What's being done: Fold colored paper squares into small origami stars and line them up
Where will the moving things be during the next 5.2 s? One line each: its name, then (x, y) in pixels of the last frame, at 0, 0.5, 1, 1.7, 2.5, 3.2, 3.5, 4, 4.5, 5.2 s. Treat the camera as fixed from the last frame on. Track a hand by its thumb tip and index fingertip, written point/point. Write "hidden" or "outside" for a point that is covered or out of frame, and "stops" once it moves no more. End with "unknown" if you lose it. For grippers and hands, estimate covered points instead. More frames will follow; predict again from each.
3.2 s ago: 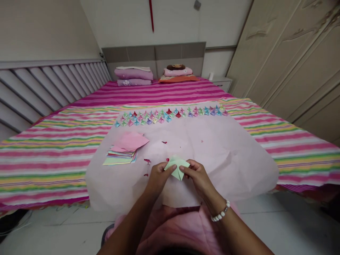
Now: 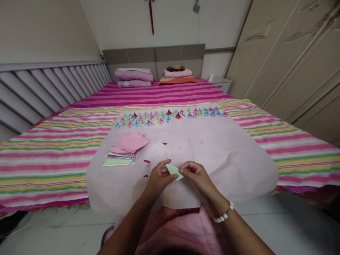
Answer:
left hand: (180, 175)/(172, 160) (177, 172)/(173, 167) (176, 174)/(173, 173) (179, 170)/(176, 169) (183, 176)/(180, 165) (179, 168)/(180, 166) (178, 166)/(179, 170) (174, 162)/(174, 170) (177, 171)/(176, 163) (174, 172)/(180, 170)
right hand: (179, 170)/(180, 171) (181, 165)/(182, 170) (182, 166)/(183, 172) (179, 169)/(180, 171) (184, 167)/(182, 164) (178, 171)/(180, 173) (175, 173)/(183, 178) (174, 176)/(179, 181) (176, 173)/(181, 180) (177, 174)/(181, 180)

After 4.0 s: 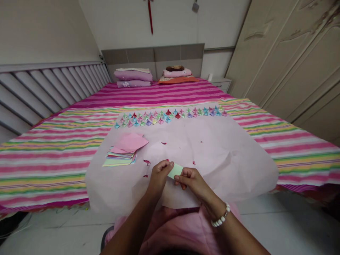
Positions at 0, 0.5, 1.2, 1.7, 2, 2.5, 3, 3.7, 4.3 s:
left hand: (174, 162)/(174, 170) (177, 171)/(176, 163) (173, 172)/(180, 170) (176, 172)/(176, 168) (174, 170)/(172, 166) (175, 172)/(175, 164) (173, 171)/(175, 170) (174, 168)/(171, 173) (176, 172)/(176, 176)
right hand: (174, 176)/(179, 181) (176, 173)/(180, 180) (176, 174)/(181, 179) (175, 176)/(175, 179) (177, 169)/(176, 178) (176, 172)/(177, 176) (175, 172)/(178, 169) (179, 168)/(179, 173) (182, 164)/(179, 173)

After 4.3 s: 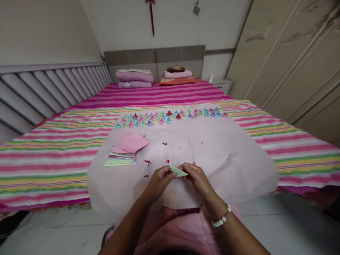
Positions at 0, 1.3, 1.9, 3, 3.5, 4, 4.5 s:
left hand: (177, 172)/(177, 176) (180, 174)/(177, 168) (179, 173)/(177, 170) (177, 169)/(177, 174) (175, 167)/(176, 169) stops
right hand: (183, 165)/(180, 173) (180, 172)/(178, 172) (180, 171)/(178, 169) (173, 177)/(176, 182) (174, 177)/(176, 183) (176, 176)/(175, 170) (178, 173)/(178, 168)

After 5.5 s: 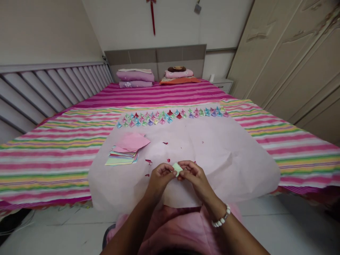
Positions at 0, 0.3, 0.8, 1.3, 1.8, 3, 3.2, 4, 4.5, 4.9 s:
light green origami paper: (177, 169) (177, 168) (177, 167) (178, 172) (178, 172) (179, 173) (175, 172) (176, 167) (174, 147) (175, 134)
left hand: (178, 172)/(173, 171) (177, 170)/(173, 165) (176, 168)/(177, 170) (177, 175)/(178, 176) (174, 168)/(176, 169) (177, 170)/(176, 172) (179, 172)/(175, 170) (174, 164)/(175, 164) (174, 147)/(173, 147) (173, 133)/(173, 132)
right hand: (180, 173)/(179, 166) (177, 172)/(178, 172) (179, 169)/(179, 172) (180, 175)/(177, 164) (180, 172)/(180, 171) (180, 171)/(179, 169) (179, 171)/(178, 169) (178, 165)/(179, 168) (177, 146)/(177, 148) (177, 131)/(176, 131)

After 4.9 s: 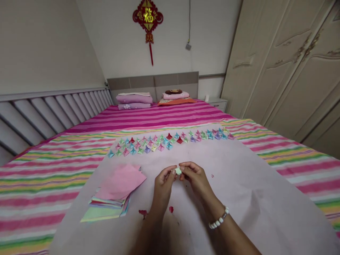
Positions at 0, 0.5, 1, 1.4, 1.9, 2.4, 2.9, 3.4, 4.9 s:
left hand: (175, 170)/(176, 167) (174, 170)/(177, 172) (175, 174)/(174, 172) (175, 176)/(177, 176) (175, 177)/(178, 176) (174, 177)/(177, 177) (172, 177)/(174, 179) (170, 180)/(171, 178) (174, 180)/(178, 179)
right hand: (181, 167)/(179, 166) (179, 175)/(178, 171) (178, 173)/(178, 171) (177, 175)/(177, 176) (179, 175)/(178, 176) (180, 174)/(180, 177) (180, 176)/(179, 179) (183, 178)/(181, 178) (183, 180)/(178, 181)

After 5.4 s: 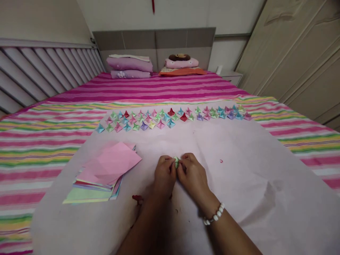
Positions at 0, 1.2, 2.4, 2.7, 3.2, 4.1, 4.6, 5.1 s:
light green origami paper: (177, 162) (178, 160) (179, 124) stops
pink paper square: (114, 162) (114, 162) (114, 162) (114, 162) (110, 163) (170, 144) (173, 149) (175, 157)
left hand: (173, 163)/(179, 163) (173, 162)/(178, 159) (174, 162)/(177, 153) (175, 163)/(177, 154) (177, 164)/(177, 155) (153, 149)/(168, 145) (161, 151)/(166, 145) (170, 154)/(172, 147)
right hand: (180, 164)/(177, 166) (186, 164)/(179, 166) (183, 127)/(180, 129) (169, 129)/(169, 128) (104, 192)/(107, 175) (194, 148)/(187, 154) (184, 154)/(186, 147) (186, 153)/(185, 143)

